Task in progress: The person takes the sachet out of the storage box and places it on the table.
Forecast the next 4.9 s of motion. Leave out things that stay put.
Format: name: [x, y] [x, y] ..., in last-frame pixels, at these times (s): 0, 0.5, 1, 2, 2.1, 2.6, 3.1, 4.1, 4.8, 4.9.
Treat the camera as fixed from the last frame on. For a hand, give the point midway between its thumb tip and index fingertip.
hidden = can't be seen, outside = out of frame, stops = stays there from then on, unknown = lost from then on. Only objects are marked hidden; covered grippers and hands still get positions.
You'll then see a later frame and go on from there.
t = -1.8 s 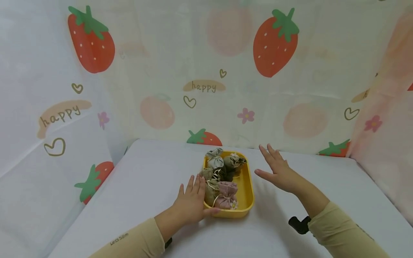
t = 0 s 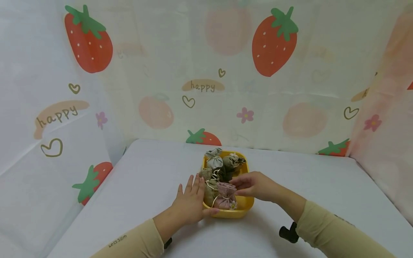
pink drawstring sachet: [225, 197] [225, 198] [228, 196] [233, 182] [234, 180] [244, 171] [259, 162] [271, 168] stops
right hand: [228, 185] [227, 189] [228, 183] [236, 167] [237, 165] [247, 156] [262, 148] [273, 155] stops

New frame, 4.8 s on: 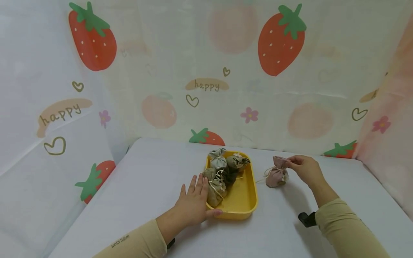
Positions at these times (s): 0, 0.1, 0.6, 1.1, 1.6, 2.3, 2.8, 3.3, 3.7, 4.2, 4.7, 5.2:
khaki drawstring sachet: [216, 188] [216, 188] [216, 188] [216, 188] [216, 188] [216, 188] [216, 188] [216, 188] [216, 188] [215, 189] [217, 189] [221, 180]
right hand: [278, 159] [278, 158] [279, 151] [270, 145] [248, 147] [222, 155] [212, 161] [209, 165] [207, 169] [209, 172] [214, 170] [223, 163]

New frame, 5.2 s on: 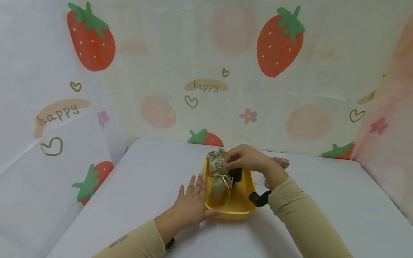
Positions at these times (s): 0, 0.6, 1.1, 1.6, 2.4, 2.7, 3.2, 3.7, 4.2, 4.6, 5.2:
khaki drawstring sachet: [220, 181] [233, 173] [250, 165] [272, 159] [304, 164] [305, 170] [298, 178] [293, 180] stops
right hand: [222, 164] [234, 155] [251, 148] [273, 143] [304, 148] [304, 155] [297, 162] [291, 165] [288, 163] [289, 160] [278, 154]

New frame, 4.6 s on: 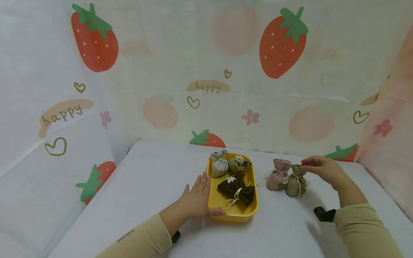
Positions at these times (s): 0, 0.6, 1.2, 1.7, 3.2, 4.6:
dark brown drawstring sachet: [236, 190] [236, 190] [236, 190] [236, 190] [235, 190] [237, 204]
right hand: [291, 161] [280, 155] [254, 167] [245, 181] [239, 186] [241, 198]

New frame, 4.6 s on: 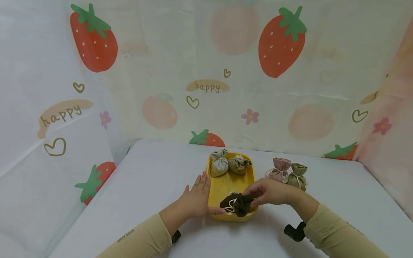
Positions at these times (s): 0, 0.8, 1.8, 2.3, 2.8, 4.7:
dark brown drawstring sachet: [237, 204] [238, 201] [270, 168] [299, 157] [324, 158] [315, 182]
right hand: [241, 198] [240, 185] [271, 153] [302, 142] [326, 144] [311, 170]

